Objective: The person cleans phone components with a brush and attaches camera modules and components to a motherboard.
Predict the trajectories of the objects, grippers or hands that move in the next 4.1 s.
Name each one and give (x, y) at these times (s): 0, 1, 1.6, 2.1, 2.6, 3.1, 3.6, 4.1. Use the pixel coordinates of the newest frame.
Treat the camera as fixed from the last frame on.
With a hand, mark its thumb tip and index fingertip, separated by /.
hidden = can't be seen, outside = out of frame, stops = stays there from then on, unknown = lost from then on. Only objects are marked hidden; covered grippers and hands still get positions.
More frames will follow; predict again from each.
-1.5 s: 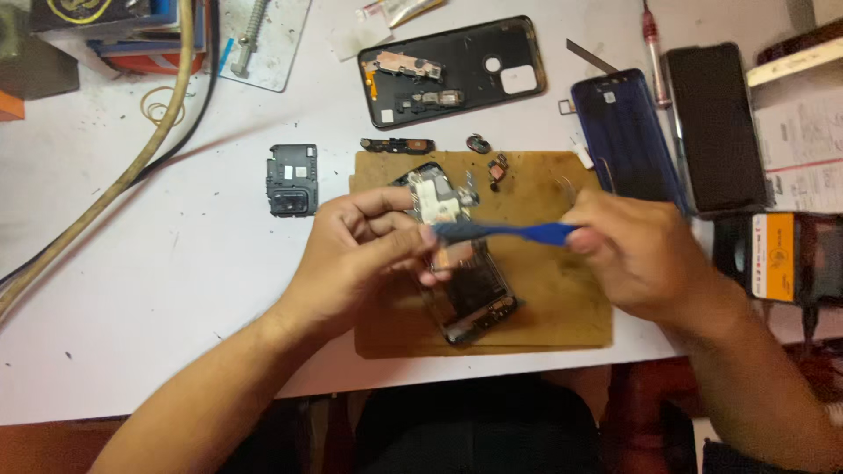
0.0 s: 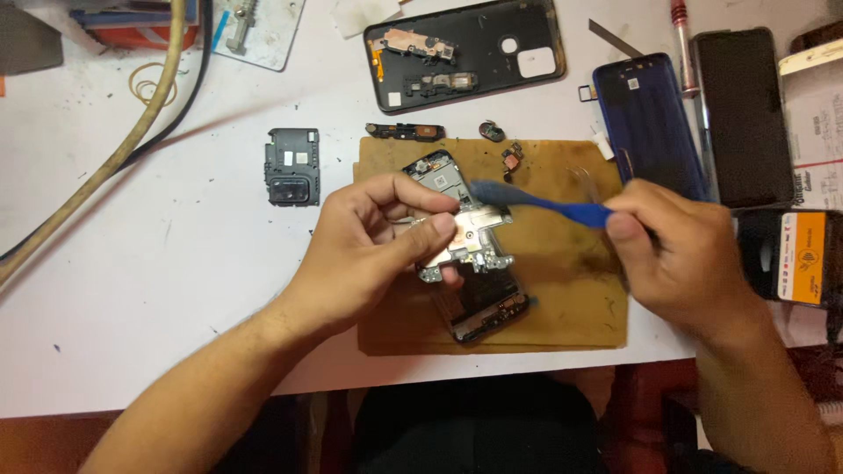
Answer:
blue toothbrush: (577, 212) (585, 197) (603, 225) (563, 236) (558, 230) (561, 227) (556, 214) (589, 198)
phone motherboard: (464, 240) (458, 258) (452, 256) (458, 233) (466, 258) (469, 260) (472, 268) (442, 213)
left hand: (450, 226)/(449, 216) (451, 250)/(428, 206) (450, 238)/(426, 206) (449, 238)/(446, 190) (463, 256)/(464, 211) (463, 258)/(463, 215) (467, 269)/(467, 160) (425, 205)/(477, 189)
right hand: (616, 219)/(610, 231) (623, 208)/(627, 218) (645, 228)/(632, 238) (607, 238)/(603, 244) (601, 234)/(594, 236) (597, 234)/(599, 238) (589, 218)/(594, 232) (632, 217)/(622, 218)

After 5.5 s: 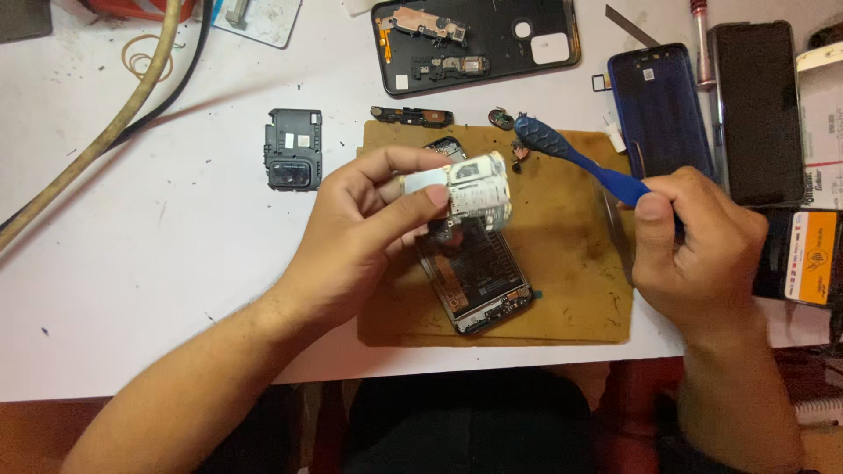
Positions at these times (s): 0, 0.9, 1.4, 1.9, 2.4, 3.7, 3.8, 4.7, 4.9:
blue toothbrush: (606, 176) (640, 130) (604, 151) (565, 122) stops
phone motherboard: (461, 191) (455, 237) (436, 169) (425, 150) (445, 162) (454, 191) (454, 191) (451, 197) (449, 199)
small black camera module: (516, 169) (516, 169) (516, 169) (512, 170) (491, 211) (503, 194) (514, 191) (482, 203) (480, 204)
left hand: (441, 194)/(448, 170) (454, 226)/(459, 221) (448, 194)/(440, 156) (423, 178)/(426, 129) (464, 218)/(466, 200) (453, 218)/(430, 170) (455, 218)/(432, 161) (454, 220)/(430, 154) (455, 222)/(425, 158)
right hand: (651, 198)/(639, 204) (672, 162)/(662, 132) (593, 185)/(593, 167) (509, 183)/(518, 163) (493, 226)/(496, 215) (512, 204)/(510, 187) (525, 198)/(518, 190) (487, 212)/(498, 199) (486, 210)/(495, 196)

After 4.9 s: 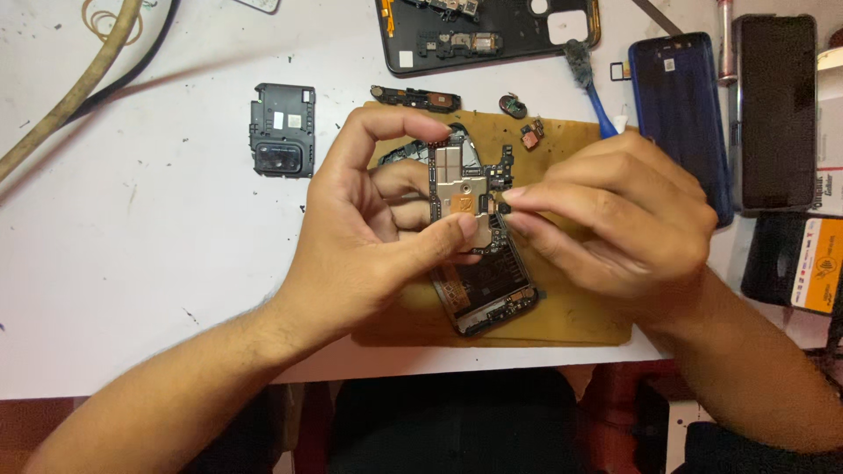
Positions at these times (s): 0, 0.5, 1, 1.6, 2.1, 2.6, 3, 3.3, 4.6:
phone motherboard: (465, 195) (464, 192) (462, 183) (460, 169) (467, 174) (465, 177) (460, 175) (461, 200) (419, 141)
small black camera module: (501, 203) (536, 183) (542, 167) (551, 158) (549, 160) (549, 160) (558, 158) (596, 140) (518, 160)
left hand: (472, 221)/(439, 147) (476, 220)/(436, 143) (436, 170)/(435, 134) (433, 166)/(422, 141) (452, 191)/(431, 150) (452, 191)/(431, 151) (466, 218)/(433, 169) (435, 199)/(447, 212) (442, 166)/(418, 144)
right hand: (503, 207)/(515, 193) (538, 179)/(549, 165) (544, 170)/(555, 155) (556, 156)/(567, 148) (552, 160)/(565, 149) (552, 159)/(563, 147) (565, 158)/(576, 145) (608, 137)/(615, 129) (540, 154)/(542, 143)

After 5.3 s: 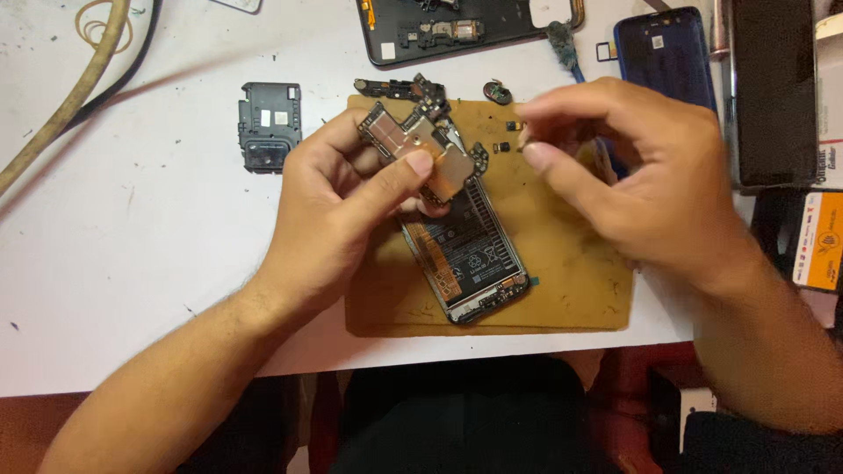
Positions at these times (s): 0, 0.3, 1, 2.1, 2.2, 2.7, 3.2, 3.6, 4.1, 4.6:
phone motherboard: (421, 142) (441, 161) (428, 155) (441, 167) (440, 168) (388, 132) (390, 142) (410, 146) (414, 152) (419, 152)
larger copper-backed camera module: (524, 137) (531, 166) (541, 137) (549, 160) stops
left hand: (428, 160)/(424, 147) (439, 177)/(438, 169) (422, 162)/(422, 164) (436, 173)/(438, 179) (437, 177)/(436, 179) (395, 136)/(355, 129) (397, 150)/(373, 110) (393, 127)/(396, 130) (385, 131)/(393, 130) (393, 130)/(399, 136)
right hand: (528, 147)/(523, 116) (536, 173)/(535, 159) (567, 119)/(562, 118) (548, 173)/(538, 158) (550, 175)/(547, 167) (556, 174)/(544, 162) (556, 168)/(543, 158) (554, 169)/(543, 154) stops

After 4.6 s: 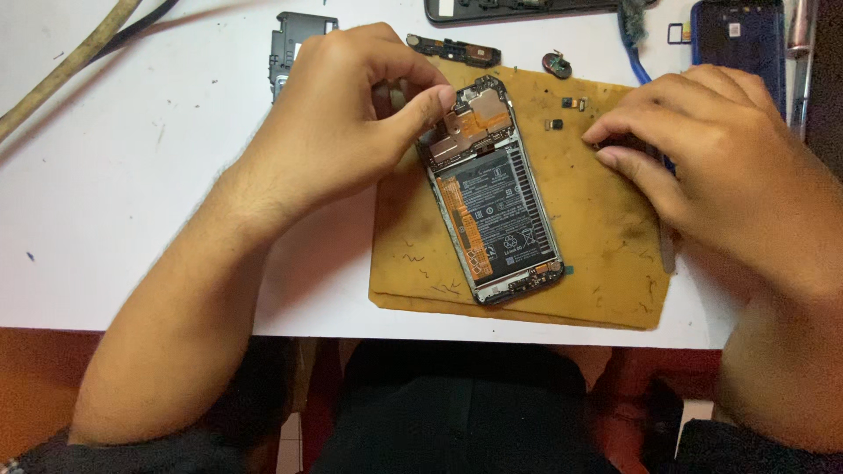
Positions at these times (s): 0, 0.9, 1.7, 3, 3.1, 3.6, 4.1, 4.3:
left hand: (444, 95)/(449, 103) (433, 104)/(450, 89) (413, 97)/(448, 87) (417, 85)/(436, 81) (416, 88)/(436, 81) (440, 125)/(447, 96) (436, 125)/(449, 97) (434, 121)/(448, 95)
right hand: (602, 159)/(595, 137) (602, 156)/(595, 139) (603, 156)/(595, 139) (606, 156)/(621, 133) (607, 157)/(617, 135) (603, 155)/(614, 139) (601, 155)/(611, 135) (573, 187)/(599, 137)

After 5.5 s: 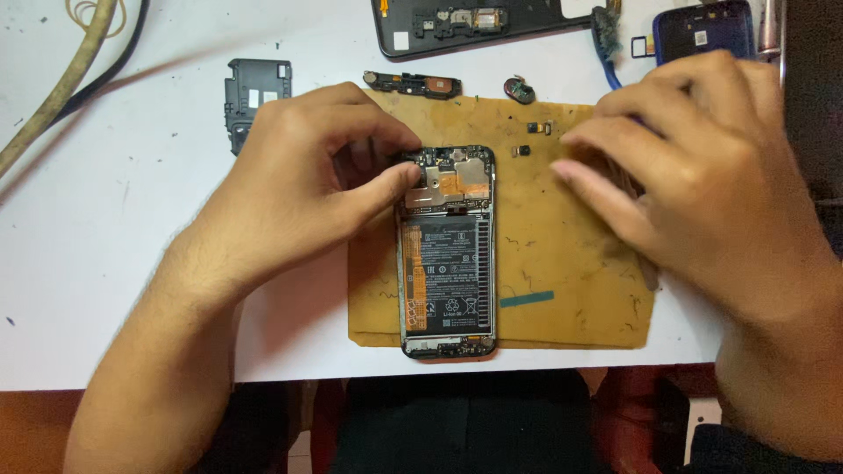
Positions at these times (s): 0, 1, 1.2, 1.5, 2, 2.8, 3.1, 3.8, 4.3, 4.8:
phone motherboard: (448, 180) (444, 178) (444, 178) (444, 178) (444, 179) (482, 195) (483, 195) (476, 191) (495, 159) (433, 140)
left hand: (407, 174)/(417, 155) (384, 157)/(416, 146) (381, 154)/(413, 146) (360, 149)/(411, 142) (415, 175)/(411, 167) (409, 201)/(369, 123) (409, 203)/(368, 134) (425, 188)/(447, 173) (449, 223)/(461, 138) (402, 114)/(404, 105)
right hand: (555, 165)/(578, 145) (574, 143)/(546, 110) (562, 147)/(543, 111) (490, 194)/(485, 146) (480, 184)/(481, 147) (564, 238)/(517, 245) (577, 210)/(520, 244) (530, 192)/(545, 184) (552, 144)/(575, 128) (572, 129)/(567, 128)

